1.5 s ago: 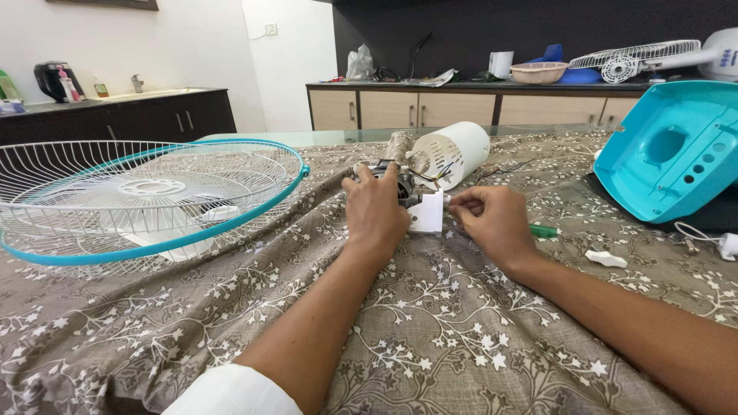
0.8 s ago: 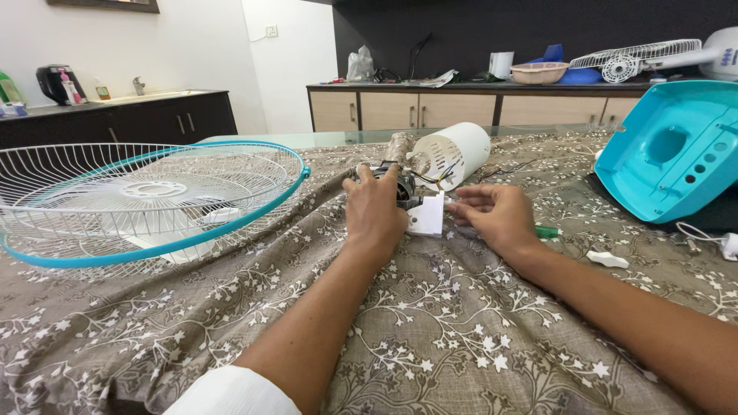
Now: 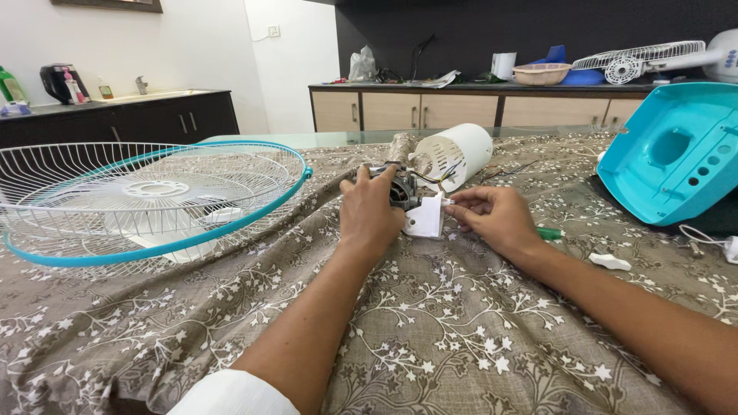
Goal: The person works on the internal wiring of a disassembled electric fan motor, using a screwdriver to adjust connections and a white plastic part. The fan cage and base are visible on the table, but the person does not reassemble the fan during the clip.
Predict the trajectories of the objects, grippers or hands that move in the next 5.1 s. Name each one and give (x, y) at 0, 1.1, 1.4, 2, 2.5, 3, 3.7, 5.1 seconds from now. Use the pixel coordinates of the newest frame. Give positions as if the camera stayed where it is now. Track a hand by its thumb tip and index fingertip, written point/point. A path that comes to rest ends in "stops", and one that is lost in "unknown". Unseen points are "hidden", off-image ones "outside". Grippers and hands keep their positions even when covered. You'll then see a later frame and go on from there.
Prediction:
green-handled screwdriver: (548, 234) (548, 234) (548, 234) (548, 234) (548, 234) (548, 234) (517, 229) (464, 213)
left hand: (390, 211)/(393, 165) (388, 211)/(390, 164) (389, 211)/(391, 165) (388, 212)/(393, 167) (400, 200)/(401, 153) (425, 243)/(437, 210) (430, 238)/(435, 215) (426, 234)/(428, 227)
right hand: (451, 211)/(452, 204) (447, 205)/(452, 201) (448, 206)/(456, 202) (448, 208)/(454, 204) (446, 212)/(455, 210) (436, 232)/(444, 226) (501, 217)/(505, 208) (436, 236)/(439, 233)

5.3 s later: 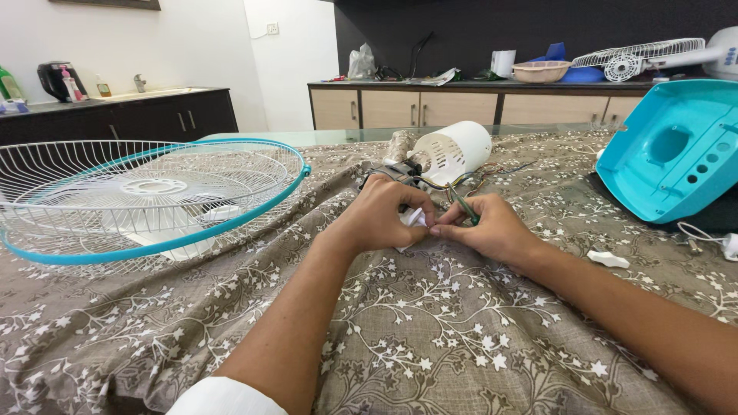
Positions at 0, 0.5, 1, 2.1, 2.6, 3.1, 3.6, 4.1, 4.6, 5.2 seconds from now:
green-handled screwdriver: (465, 209) (466, 210) (468, 209) (475, 206) (487, 219) (454, 205) stops
left hand: (423, 233)/(425, 225) (429, 237)/(439, 217) (430, 237)/(437, 218) (422, 232)/(439, 215) (424, 232)/(435, 218) (426, 229)/(435, 215) (423, 232)/(436, 215) (427, 236)/(436, 217) stops
right hand: (435, 232)/(440, 230) (438, 233)/(440, 232) (439, 234)/(442, 231) (455, 205)/(456, 203) (460, 226)/(451, 216) (448, 232)/(447, 218) (437, 235)/(443, 227) (436, 234)/(445, 230) (436, 234)/(442, 224) (437, 236)/(446, 232)

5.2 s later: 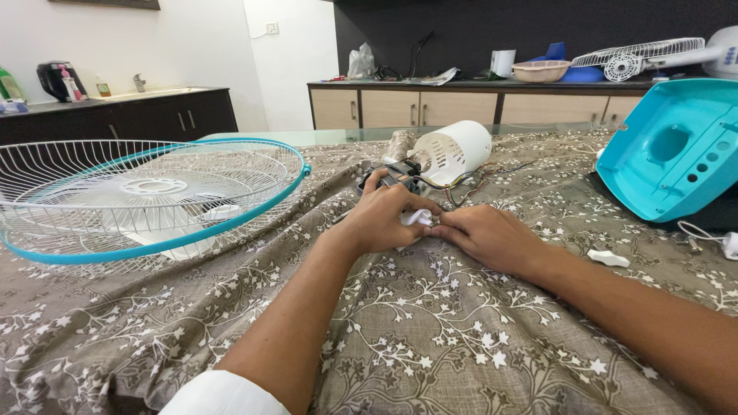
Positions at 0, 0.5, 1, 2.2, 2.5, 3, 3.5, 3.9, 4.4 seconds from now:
grey metal fan motor: (394, 175) (394, 175) (394, 175) (395, 185) (395, 185) (396, 188) (399, 187) (397, 185) (397, 193)
white plastic bracket: (417, 219) (418, 218) (418, 218) (404, 227) (404, 227) (404, 227) (416, 220) (423, 210) (423, 201)
green-handled screwdriver: (450, 199) (451, 199) (450, 199) (496, 205) (495, 206) hidden hidden hidden hidden
left hand: (425, 233)/(437, 219) (423, 233)/(438, 216) (425, 234)/(437, 219) (378, 172)/(366, 168) (387, 177)/(358, 185) (392, 180)/(372, 196) (408, 168)/(382, 196) (412, 159)/(395, 184) (389, 173)/(385, 172)
right hand: (437, 234)/(446, 231) (437, 232)/(447, 227) (439, 233)/(444, 229) (466, 213)/(472, 207) (464, 216)/(466, 207) (446, 236)/(436, 205) (446, 242)/(436, 200) (436, 246)/(436, 193) (428, 222)/(443, 194)

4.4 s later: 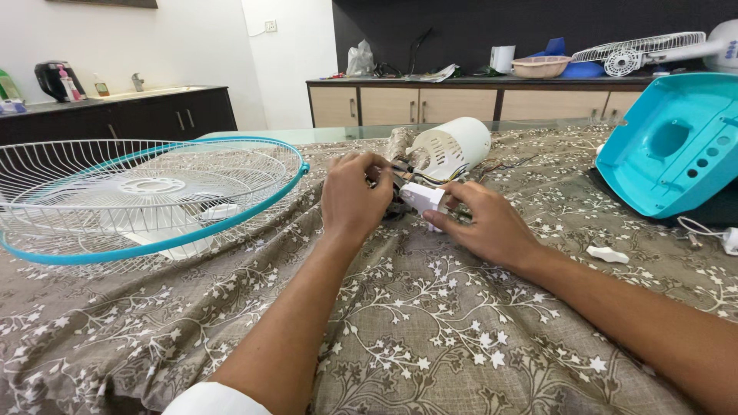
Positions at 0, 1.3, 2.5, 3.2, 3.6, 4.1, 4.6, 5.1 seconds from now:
grey metal fan motor: (395, 190) (393, 184) (389, 172) (396, 181) (395, 182) (399, 176) stops
white plastic bracket: (422, 198) (423, 185) (416, 212) (410, 223) (405, 224) (410, 223) stops
green-handled screwdriver: hidden hidden (479, 198) (475, 215) stops
left hand: (387, 169)/(383, 169) (391, 186)/(383, 165) (381, 179)/(375, 157) (391, 195)/(378, 156) (383, 194)/(356, 177) (420, 227)/(407, 210) (413, 228)/(403, 212) (417, 242)/(419, 208)
right hand: (427, 219)/(442, 191) (433, 188)/(445, 180) (450, 223)/(446, 172) (453, 229)/(441, 217) (449, 237)/(447, 227) (448, 232)/(442, 224) (448, 230)/(442, 223) (448, 239)/(438, 216)

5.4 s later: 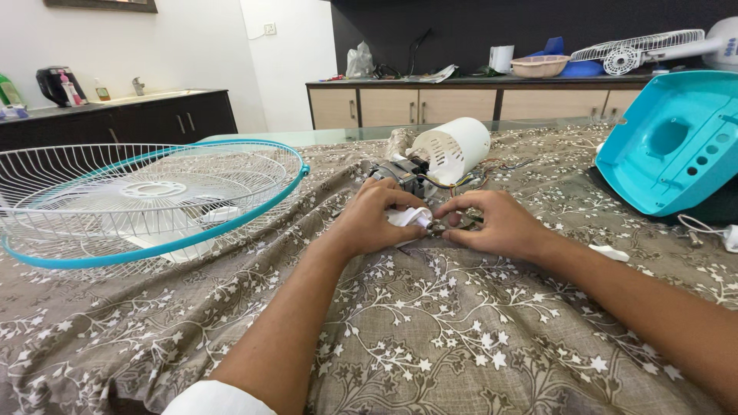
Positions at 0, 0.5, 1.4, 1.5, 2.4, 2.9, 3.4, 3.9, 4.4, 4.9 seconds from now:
green-handled screwdriver: (473, 216) (530, 177) (503, 208) (499, 213) (480, 195) (480, 200) (482, 202) (495, 194) (487, 212) (480, 208)
left hand: (419, 236)/(420, 209) (427, 233)/(418, 212) (394, 177)/(381, 190) (388, 174)/(378, 186) (385, 208)/(383, 170) (384, 202)/(382, 177) (408, 209)/(397, 209) (420, 219)/(400, 214) (407, 243)/(404, 213) (408, 231)/(408, 214)
right hand: (448, 238)/(437, 216) (511, 185)/(507, 175) (481, 238)/(471, 220) (477, 238)/(473, 226) (453, 197)/(451, 182) (448, 205)/(452, 184) (453, 209)/(452, 198) (463, 215)/(461, 210) (470, 229)/(461, 227) (449, 228)/(450, 220)

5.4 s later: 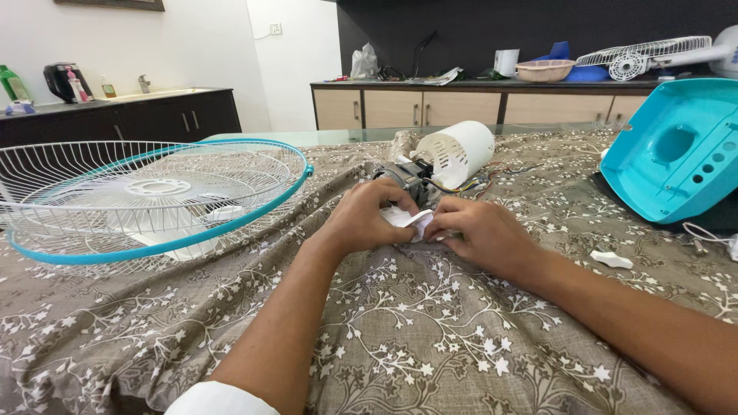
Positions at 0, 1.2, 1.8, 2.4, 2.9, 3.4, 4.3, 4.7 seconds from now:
white plastic bracket: (409, 220) (410, 220) (406, 217) (415, 212) (418, 203) (428, 219) (438, 225) (431, 211)
green-handled screwdriver: hidden hidden hidden (493, 207) (534, 190) (520, 193) (528, 185) hidden
left hand: (410, 238)/(411, 217) (410, 238)/(410, 214) (419, 238)/(411, 215) (416, 216)/(414, 204) (417, 202)/(413, 190) (425, 218)/(430, 203) (445, 224)/(439, 215) (438, 206)/(430, 198)
right hand: (443, 243)/(426, 234) (435, 243)/(433, 230) (425, 248)/(424, 234) (465, 218)/(467, 210) (512, 211)/(519, 207) (496, 211)/(497, 205) (491, 208)/(492, 189) (435, 238)/(436, 194)

